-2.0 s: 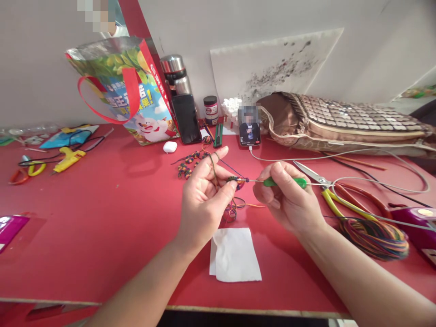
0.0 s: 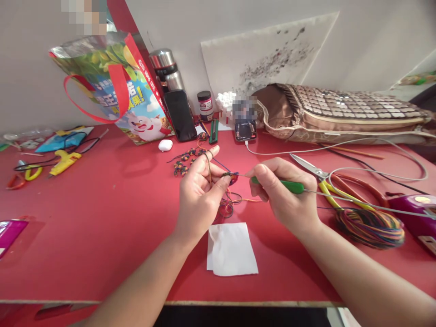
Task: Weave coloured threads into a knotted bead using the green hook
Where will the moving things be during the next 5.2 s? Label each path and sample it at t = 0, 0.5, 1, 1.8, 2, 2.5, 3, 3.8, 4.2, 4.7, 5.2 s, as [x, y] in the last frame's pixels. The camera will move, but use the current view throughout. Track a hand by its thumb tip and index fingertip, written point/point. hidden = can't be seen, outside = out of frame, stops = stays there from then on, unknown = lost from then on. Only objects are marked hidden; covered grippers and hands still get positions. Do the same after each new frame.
green-handled crochet hook: [278, 184] [279, 186] [281, 185] [282, 183] [280, 183] [279, 181] [279, 181] [278, 182] [278, 194] [273, 181] [267, 178]
left hand: [234, 172]/[223, 154] [231, 173]/[221, 151] [232, 173]/[224, 149] [230, 175]/[223, 151] [231, 175]/[223, 149] [228, 173]/[224, 150] [226, 175]/[228, 149] [231, 176]/[229, 151] [235, 174]/[224, 151] [236, 176]/[225, 151] [230, 169]/[217, 146]
right hand: [253, 164]/[252, 186] [256, 164]/[252, 182] [256, 163]/[253, 182] [259, 162]/[256, 180] [259, 163]/[254, 180] [258, 160]/[255, 176] [260, 159]/[256, 177] [257, 161]/[253, 179] [249, 174]/[245, 190] [256, 157]/[250, 178] [257, 163]/[240, 172]

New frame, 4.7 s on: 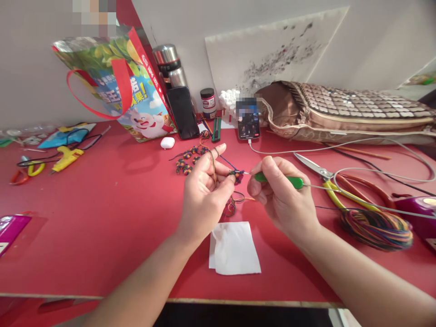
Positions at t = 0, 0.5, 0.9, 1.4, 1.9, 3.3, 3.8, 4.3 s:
green-handled crochet hook: [279, 180] [273, 177] [255, 197] [248, 207] [263, 201] [265, 179] stops
multicoloured thread bead with trailing thread: [236, 176] [231, 173] [227, 177] [225, 175] [223, 173] [232, 175] [233, 170] [232, 171]
left hand: [240, 174]/[229, 148] [234, 167]/[221, 143] [230, 171]/[220, 148] [229, 173]/[224, 130] [223, 171]/[226, 131] [237, 173]/[236, 140] [244, 176]/[240, 142] [242, 177]/[238, 147]
right hand: [262, 155]/[254, 176] [264, 160]/[245, 170] [241, 194]/[222, 178] [235, 198]/[224, 179] [244, 188]/[230, 182] [260, 163]/[247, 169] [258, 161]/[246, 168] [259, 159]/[244, 167]

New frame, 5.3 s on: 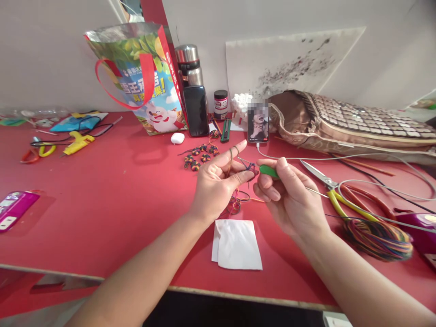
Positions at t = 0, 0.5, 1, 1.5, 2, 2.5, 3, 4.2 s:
green-handled crochet hook: [276, 175] [272, 182] [271, 182] [272, 180] [270, 182] [264, 181] [255, 177] [264, 176]
multicoloured thread bead with trailing thread: [251, 170] [248, 172] [248, 171] [250, 172] [247, 171] [243, 169] [231, 162] [242, 169]
left hand: [263, 174]/[251, 143] [264, 173]/[251, 146] [259, 170]/[248, 150] [260, 168]/[239, 148] [256, 167]/[228, 133] [255, 164]/[228, 133] [243, 155]/[218, 120] [257, 173]/[241, 132]
right hand: [278, 156]/[261, 163] [269, 165]/[254, 168] [270, 168]/[254, 167] [270, 168]/[255, 166] [261, 172]/[249, 167] [250, 173]/[241, 158] [221, 195]/[234, 211] [263, 174]/[256, 167]

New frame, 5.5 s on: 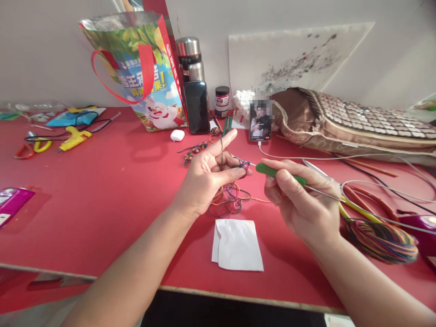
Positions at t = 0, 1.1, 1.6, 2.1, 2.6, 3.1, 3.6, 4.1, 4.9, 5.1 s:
green-handled crochet hook: [281, 175] [297, 177] [308, 181] [282, 174] [279, 182] [289, 176] [309, 177] stops
multicoloured thread bead with trailing thread: [244, 167] [241, 175] [247, 196] [250, 170] [254, 172] [256, 184] [261, 194] [258, 192] [254, 185] [252, 183]
left hand: [254, 171]/[243, 130] [249, 182]/[255, 144] [257, 200]/[276, 167] [261, 174]/[251, 127] [260, 171]/[252, 132] [263, 185]/[269, 145] [266, 196]/[279, 151] [263, 192]/[274, 150] [258, 187]/[273, 147] [254, 185]/[267, 146]
right hand: [274, 171]/[268, 163] [289, 173]/[284, 167] [310, 178]/[297, 178] [283, 168]/[271, 159] [270, 180]/[263, 158] [291, 154]/[272, 172] [303, 149]/[298, 186] [304, 147]/[296, 185] [303, 144]/[286, 168] [300, 144]/[286, 168]

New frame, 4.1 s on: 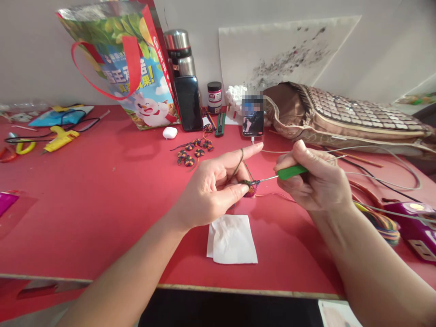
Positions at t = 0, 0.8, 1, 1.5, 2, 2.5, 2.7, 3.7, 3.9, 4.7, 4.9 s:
green-handled crochet hook: [298, 169] [297, 168] [296, 169] [288, 176] [273, 185] [267, 194] [261, 198] [276, 199] [281, 190] [290, 172] [282, 168]
multicoloured thread bead with trailing thread: [249, 187] [246, 180] [244, 178] [239, 171] [241, 170] [239, 167] [239, 166] [233, 166] [235, 169] [247, 177] [243, 164]
left hand: [254, 187]/[264, 144] [250, 182]/[263, 142] [245, 180]/[257, 141] [244, 171]/[247, 140] [248, 168]/[237, 138] [250, 165]/[241, 139] [244, 164]/[241, 130] [233, 165]/[247, 128] [236, 172]/[255, 136] [256, 173]/[260, 138] [249, 163]/[249, 128]
right hand: [293, 140]/[287, 178] [292, 137]/[276, 162] [289, 137]/[277, 162] [285, 149]/[268, 168] [258, 181]/[245, 173] [246, 192]/[240, 172] [241, 193]/[238, 170] [256, 185]/[246, 184] [262, 175]/[252, 189] [285, 147]/[270, 165] [286, 146]/[267, 156]

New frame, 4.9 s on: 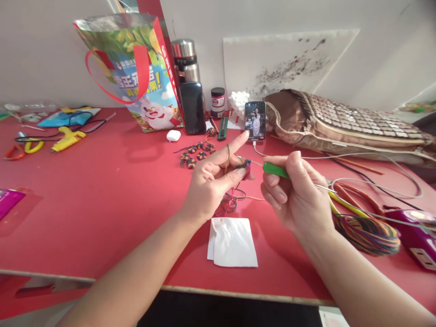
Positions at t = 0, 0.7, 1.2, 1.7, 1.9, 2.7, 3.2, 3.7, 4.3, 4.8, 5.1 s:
green-handled crochet hook: [283, 173] [285, 177] [279, 172] [283, 172] [282, 173] [274, 182] [272, 184] [276, 179] [281, 179] [288, 179] [292, 180]
multicoloured thread bead with trailing thread: [245, 168] [250, 175] [248, 170] [252, 170] [250, 168] [249, 173] [249, 173] [241, 171] [239, 170] [239, 172] [239, 174]
left hand: [251, 167]/[252, 133] [263, 176]/[254, 141] [260, 166]/[255, 141] [262, 170]/[251, 132] [261, 168]/[249, 135] [262, 172]/[244, 135] [262, 172]/[245, 137] [253, 172]/[244, 139] [251, 172]/[243, 136] [250, 173]/[246, 137] [251, 178]/[247, 141]
right hand: [287, 152]/[268, 161] [289, 154]/[268, 167] [287, 147]/[265, 161] [294, 148]/[270, 160] [293, 149]/[268, 161] [281, 164]/[259, 167] [278, 168]/[257, 169] [287, 162]/[263, 166] [291, 159]/[268, 168] [297, 157]/[272, 165] [299, 157]/[278, 167]

